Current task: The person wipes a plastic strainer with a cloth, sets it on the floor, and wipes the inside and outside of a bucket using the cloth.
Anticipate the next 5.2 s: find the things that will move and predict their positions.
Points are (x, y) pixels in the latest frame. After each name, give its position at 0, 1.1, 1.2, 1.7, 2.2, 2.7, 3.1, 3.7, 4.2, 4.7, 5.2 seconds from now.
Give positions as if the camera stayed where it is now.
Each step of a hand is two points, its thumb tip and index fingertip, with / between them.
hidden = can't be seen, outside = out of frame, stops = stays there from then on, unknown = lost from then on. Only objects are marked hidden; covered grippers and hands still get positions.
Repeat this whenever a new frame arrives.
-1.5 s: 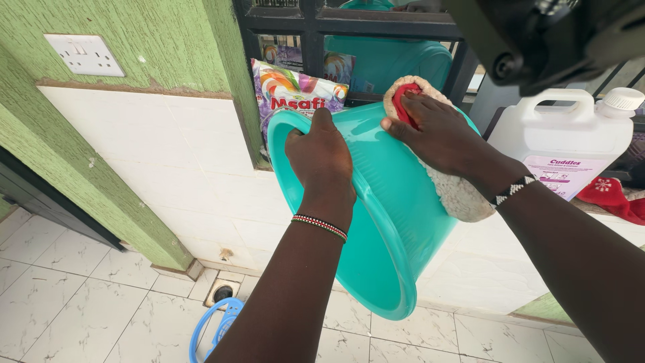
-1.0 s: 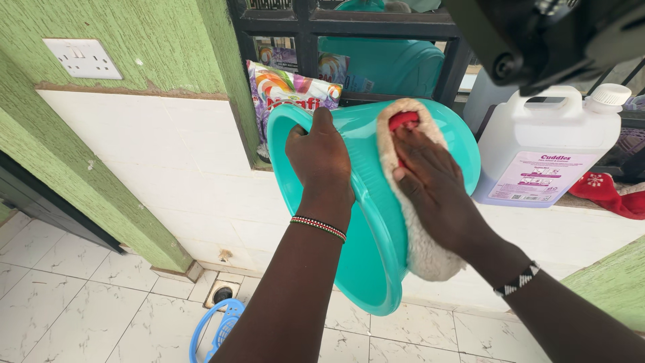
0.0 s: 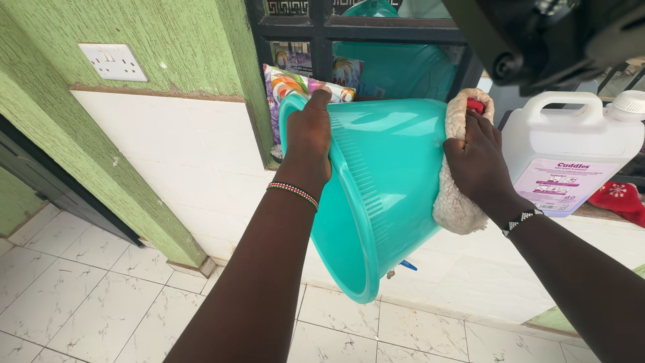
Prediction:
teal plastic bucket: (365, 187) (349, 173) (350, 179) (339, 164) (355, 182) (367, 172) (359, 172) (367, 173) (356, 184) (359, 183) (352, 181)
fluffy cream and red cloth: (464, 163) (451, 135) (431, 143) (402, 189) (419, 143) (430, 234) (464, 175) (435, 170) (421, 152) (436, 119) (451, 158)
left hand: (322, 90)/(331, 113) (335, 107)/(348, 136) (332, 113)/(349, 135) (317, 110)/(357, 108) (361, 93)/(380, 106) (302, 105)/(344, 116) (328, 102)/(340, 124) (353, 114)/(356, 130) (348, 131)/(351, 138) (345, 145)/(348, 146) (333, 146)/(340, 145)
right hand: (454, 141)/(470, 112) (438, 121)/(428, 103) (416, 133)/(401, 104) (405, 154)/(367, 136) (374, 89)/(360, 93) (421, 198)/(401, 191) (453, 139)/(447, 120) (411, 152)/(405, 125) (391, 127)/(386, 122) (399, 86)/(400, 92) (416, 122)/(420, 105)

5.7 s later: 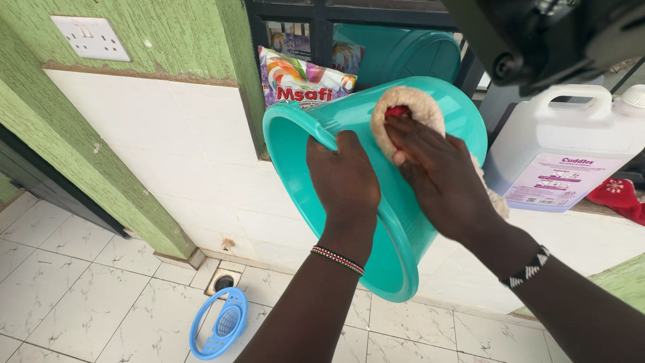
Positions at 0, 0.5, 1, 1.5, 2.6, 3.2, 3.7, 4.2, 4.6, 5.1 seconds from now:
teal plastic bucket: (375, 176) (379, 181) (366, 173) (378, 177) (370, 170) (402, 175) (404, 175) (406, 183) (393, 178) (408, 177)
fluffy cream and red cloth: (431, 149) (457, 107) (426, 176) (406, 145) (476, 134) (477, 114) (455, 173) (437, 141) (483, 155) (396, 175)
left hand: (347, 133)/(353, 140) (355, 144)/(356, 153) (339, 139)/(342, 148) (301, 122)/(322, 135) (441, 201)/(410, 183) (368, 127)/(365, 128) (343, 92)/(359, 118) (349, 99)/(365, 131) (339, 95)/(354, 118) (330, 120)/(353, 138)
right hand: (411, 162)/(401, 131) (413, 87)/(413, 78) (407, 165)/(396, 142) (366, 138)/(350, 119) (463, 92)/(466, 92) (455, 68)/(454, 67) (440, 159)/(436, 123) (403, 115)/(397, 91) (452, 129)/(469, 97) (368, 144)/(363, 135)

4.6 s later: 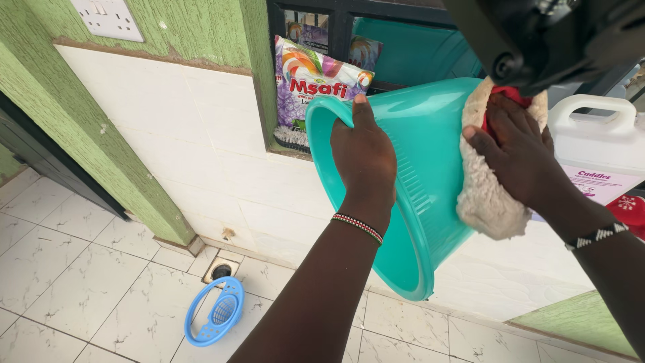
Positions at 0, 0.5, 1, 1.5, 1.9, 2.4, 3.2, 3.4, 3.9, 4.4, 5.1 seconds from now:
teal plastic bucket: (405, 182) (421, 181) (422, 194) (413, 188) (427, 184) (411, 181) (398, 184) (411, 201) (401, 193) (409, 206) (406, 197)
fluffy cream and red cloth: (496, 163) (408, 179) (467, 169) (474, 122) (389, 169) (493, 209) (482, 121) (474, 121) (433, 206) (438, 125) (496, 150)
left hand: (356, 97)/(368, 121) (346, 121)/(367, 140) (365, 137)/(379, 164) (356, 122)/(370, 155) (332, 135)/(359, 133) (316, 123)/(336, 125) (395, 182)/(389, 189) (365, 150)/(370, 167) (362, 130)/(366, 155) (365, 129)/(366, 153) (343, 94)/(357, 128)
right hand: (466, 136)/(484, 106) (382, 147)/(377, 138) (439, 135)/(441, 124) (454, 89)/(472, 104) (357, 147)/(352, 146) (479, 203)/(477, 174) (479, 101)/(477, 107) (474, 114)/(470, 108) (437, 208)/(414, 168) (433, 135)/(422, 116) (486, 150)/(494, 136)

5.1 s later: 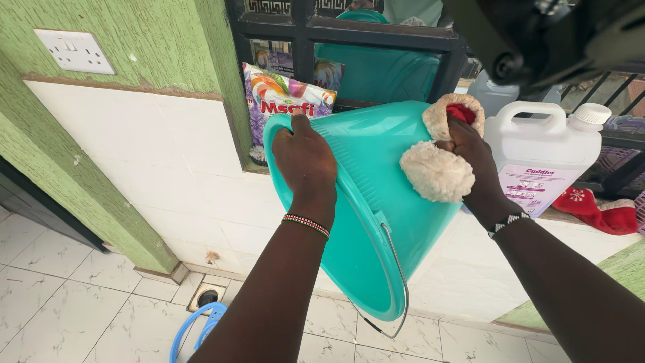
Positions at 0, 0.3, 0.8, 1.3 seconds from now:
fluffy cream and red cloth: (443, 151) (430, 142) (424, 214) (435, 122)
left hand: (294, 110)/(312, 141) (317, 110)/(321, 139) (300, 105)/(315, 135) (287, 111)/(302, 136)
right hand: (434, 152)/(440, 139) (427, 146)/(421, 133) (437, 225)/(415, 191) (433, 122)/(436, 102)

